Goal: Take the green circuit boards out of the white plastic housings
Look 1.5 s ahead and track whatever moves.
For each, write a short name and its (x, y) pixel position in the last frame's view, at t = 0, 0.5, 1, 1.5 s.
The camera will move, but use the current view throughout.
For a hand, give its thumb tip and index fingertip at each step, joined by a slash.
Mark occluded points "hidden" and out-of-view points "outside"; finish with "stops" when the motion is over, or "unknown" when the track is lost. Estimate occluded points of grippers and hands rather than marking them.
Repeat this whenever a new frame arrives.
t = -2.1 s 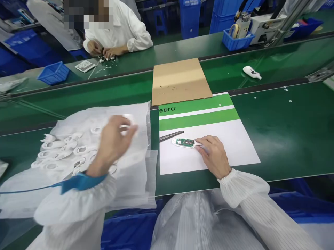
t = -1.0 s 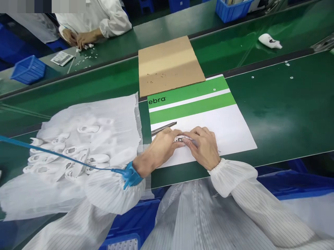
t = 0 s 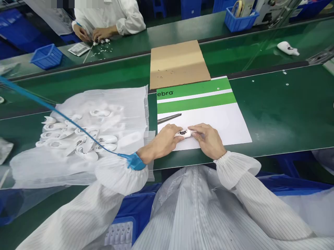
left hand: (183, 137)/(184, 130) (182, 138)/(185, 134) (181, 139)/(185, 135) (185, 122)/(186, 125)
right hand: (194, 132)/(188, 128) (188, 136)/(186, 133) (189, 135)/(187, 135) (187, 135)/(185, 138)

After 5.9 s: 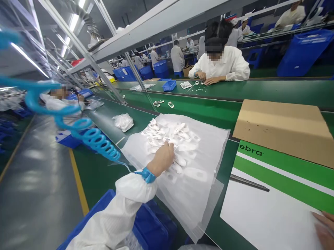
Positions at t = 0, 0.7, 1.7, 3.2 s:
left hand: (175, 155)/(174, 148) (204, 147)/(204, 140) (260, 167)/(260, 163) (258, 139)/(254, 137)

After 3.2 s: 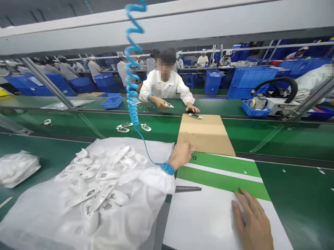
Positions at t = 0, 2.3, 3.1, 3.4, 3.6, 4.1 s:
white housing with green circuit board: hidden (202, 109) (215, 175) (217, 190) (230, 201) (216, 225)
left hand: (194, 150)/(192, 148) (203, 109)/(200, 107) (209, 180)/(207, 174) (196, 176)/(194, 161) (138, 168)/(135, 166) (129, 205)/(124, 203)

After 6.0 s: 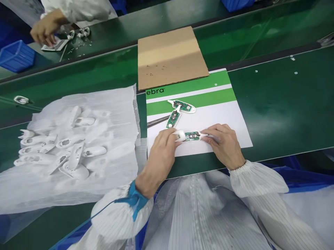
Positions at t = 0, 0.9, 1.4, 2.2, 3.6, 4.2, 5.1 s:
white housing with green circuit board: (192, 136) (206, 135) (199, 134) (195, 144) (182, 144) (183, 141) (181, 155)
white plastic cover with window: (178, 135) (205, 133) (199, 133) (194, 142) (182, 143) (182, 140) (181, 152)
left hand: (178, 142)/(179, 140) (195, 140)/(198, 132) (195, 138)/(193, 126) (200, 138)/(197, 127) (183, 147)/(186, 145) (187, 131)/(191, 131) (192, 156)/(183, 151)
right hand: (203, 137)/(201, 133) (202, 136)/(201, 133) (194, 134)/(194, 128) (195, 134)/(193, 127) (191, 142)/(195, 148) (194, 140)/(190, 141) (194, 152)/(193, 145)

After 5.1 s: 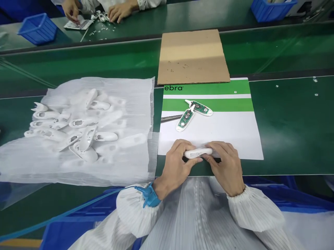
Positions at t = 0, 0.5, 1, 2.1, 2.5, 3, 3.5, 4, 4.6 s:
white housing with green circuit board: (198, 153) (249, 73) (299, 52) (299, 52) (299, 52) (299, 52) (299, 52) hidden hidden
white plastic cover with window: (198, 151) (249, 70) (300, 50) (300, 50) (300, 50) (300, 50) (300, 50) hidden hidden
white housing with green circuit board: (200, 108) (200, 108) (200, 108) (194, 136) (199, 135) (196, 134) (201, 137) stops
white plastic cover with window: (106, 137) (106, 137) (106, 137) (171, 128) (198, 124) (187, 120) (197, 135) (201, 139) (202, 136)
left hand: (204, 157)/(196, 151) (179, 152)/(179, 133) (181, 151)/(184, 140) unknown
right hand: (205, 153)/(206, 147) (258, 68)/(259, 75) (202, 99)/(193, 92) (203, 140)/(201, 130) (206, 141)/(206, 134) (207, 139)/(206, 135) stops

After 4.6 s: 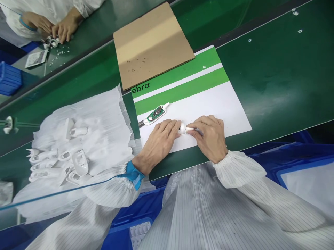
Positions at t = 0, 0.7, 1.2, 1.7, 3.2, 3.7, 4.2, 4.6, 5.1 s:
white housing with green circuit board: (181, 130) (181, 127) (174, 133) (168, 142) (169, 149) (168, 151) (206, 51) (191, 5) (193, 10)
white plastic cover with window: (180, 128) (180, 126) (173, 131) (165, 141) (167, 147) (165, 150) (204, 47) (189, 2) (189, 7)
white housing with green circuit board: (156, 115) (156, 115) (156, 115) (156, 115) (156, 115) (156, 115) (156, 115) (156, 115) (167, 131)
white plastic cover with window: (80, 162) (80, 162) (80, 162) (80, 162) (80, 162) (80, 162) (80, 162) (80, 162) (102, 149)
left hand: (179, 135)/(182, 122) (181, 131)/(183, 127) (185, 135)/(183, 121) (177, 141)/(177, 134) (179, 151)/(175, 143) (180, 154)/(174, 145) (170, 145)/(166, 127) (171, 147)/(166, 130) (87, 162)/(81, 162)
right hand: (186, 129)/(188, 128) (186, 128)/(187, 127) (179, 131)/(177, 122) (183, 136)/(180, 130) (185, 142)/(187, 138) (186, 143)/(184, 139) (215, 48)/(217, 48) (188, 18)/(192, 14) (179, 131)/(172, 124)

